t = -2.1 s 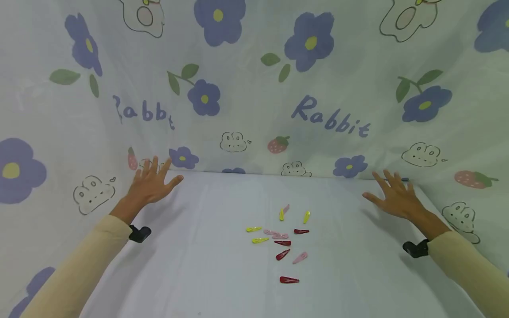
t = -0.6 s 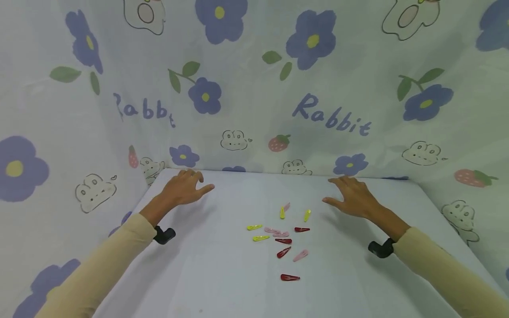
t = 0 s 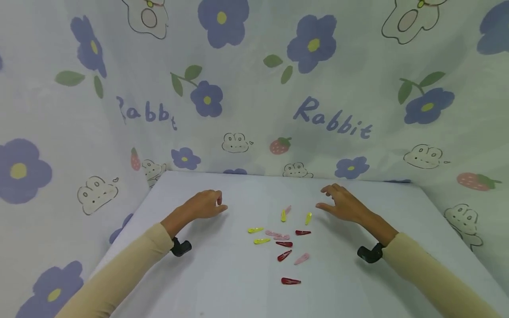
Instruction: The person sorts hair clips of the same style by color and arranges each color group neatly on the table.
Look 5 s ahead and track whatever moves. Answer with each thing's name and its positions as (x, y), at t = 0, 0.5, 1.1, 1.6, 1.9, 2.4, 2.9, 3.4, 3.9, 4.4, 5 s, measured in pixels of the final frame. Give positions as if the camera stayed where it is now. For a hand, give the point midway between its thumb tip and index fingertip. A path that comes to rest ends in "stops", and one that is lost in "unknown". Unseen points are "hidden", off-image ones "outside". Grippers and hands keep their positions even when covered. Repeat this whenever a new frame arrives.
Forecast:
yellow snap hair clip: (255, 231) (255, 231) (259, 230) (255, 232) (253, 227) (241, 219) (226, 210) (228, 206) stops
yellow snap hair clip: (309, 218) (309, 218) (310, 217) (310, 217) (306, 214) (299, 205) (276, 196) (250, 210) (238, 205) stops
left hand: (217, 209) (237, 224) (245, 233) (245, 229) (247, 226) (237, 214) (221, 206) stops
right hand: (317, 201) (310, 214) (306, 219) (308, 217) (309, 215) (296, 202) (269, 194) (242, 211) (230, 210) stops

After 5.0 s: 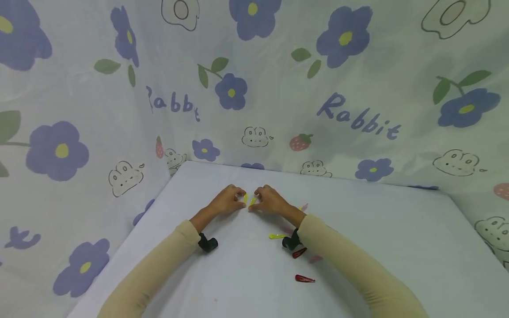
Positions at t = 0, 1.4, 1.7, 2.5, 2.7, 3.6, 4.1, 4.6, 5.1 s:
right hand: (246, 204) (243, 201) (244, 200) (285, 200) (293, 206) (293, 214) (295, 214) (296, 215) (296, 201)

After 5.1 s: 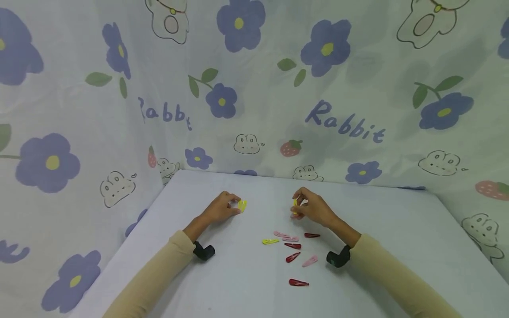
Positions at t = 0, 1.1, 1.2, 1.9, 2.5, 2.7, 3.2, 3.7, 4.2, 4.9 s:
yellow snap hair clip: (295, 208) (287, 208) (286, 208) (273, 203) (256, 201) (253, 202) (248, 204) stops
right hand: (288, 206) (281, 212) (280, 212) (265, 206) (248, 204) (244, 205) (240, 207) stops

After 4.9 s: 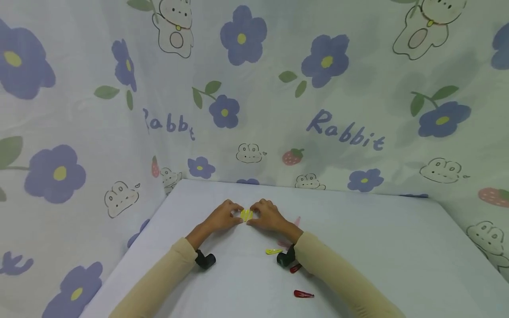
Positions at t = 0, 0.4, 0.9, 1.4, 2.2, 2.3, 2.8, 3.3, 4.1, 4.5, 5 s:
yellow snap hair clip: (273, 252) (273, 252) (273, 252) (273, 252) (273, 252) (273, 252) (269, 253) (270, 253) (267, 228) (267, 219) (264, 218)
right hand: (243, 218) (243, 218) (246, 211) (257, 215) (268, 246) (267, 250) (265, 257) (265, 256) (261, 232) (259, 220) (256, 220)

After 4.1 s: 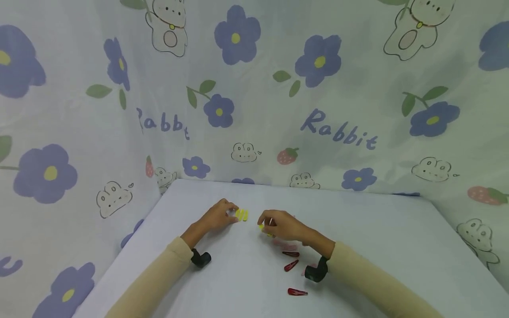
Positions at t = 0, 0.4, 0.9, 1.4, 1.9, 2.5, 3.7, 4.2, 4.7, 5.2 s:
yellow snap hair clip: (262, 227) (262, 219) (259, 217) (257, 213) (253, 212) stops
right hand: (256, 231) (253, 220) (250, 220) (250, 216) (245, 215) (246, 218) (245, 218) (245, 218) (250, 218) (265, 226)

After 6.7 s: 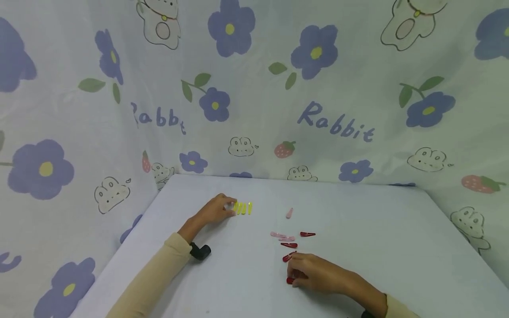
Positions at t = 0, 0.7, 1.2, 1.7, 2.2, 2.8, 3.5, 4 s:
dark red snap hair clip: (288, 257) (288, 257) (288, 257) (292, 255) (293, 257) (280, 249) (244, 232) (231, 230)
dark red snap hair clip: (292, 280) (292, 281) (295, 281) (292, 284) (293, 285) (294, 273) (288, 222) (270, 215)
left hand: (230, 208) (246, 207) (277, 255) (284, 259) (284, 261) (273, 249) (240, 231) (230, 226)
right hand: (288, 288) (289, 287) (294, 281) (287, 293) (288, 293) (288, 284) (280, 228) (262, 218)

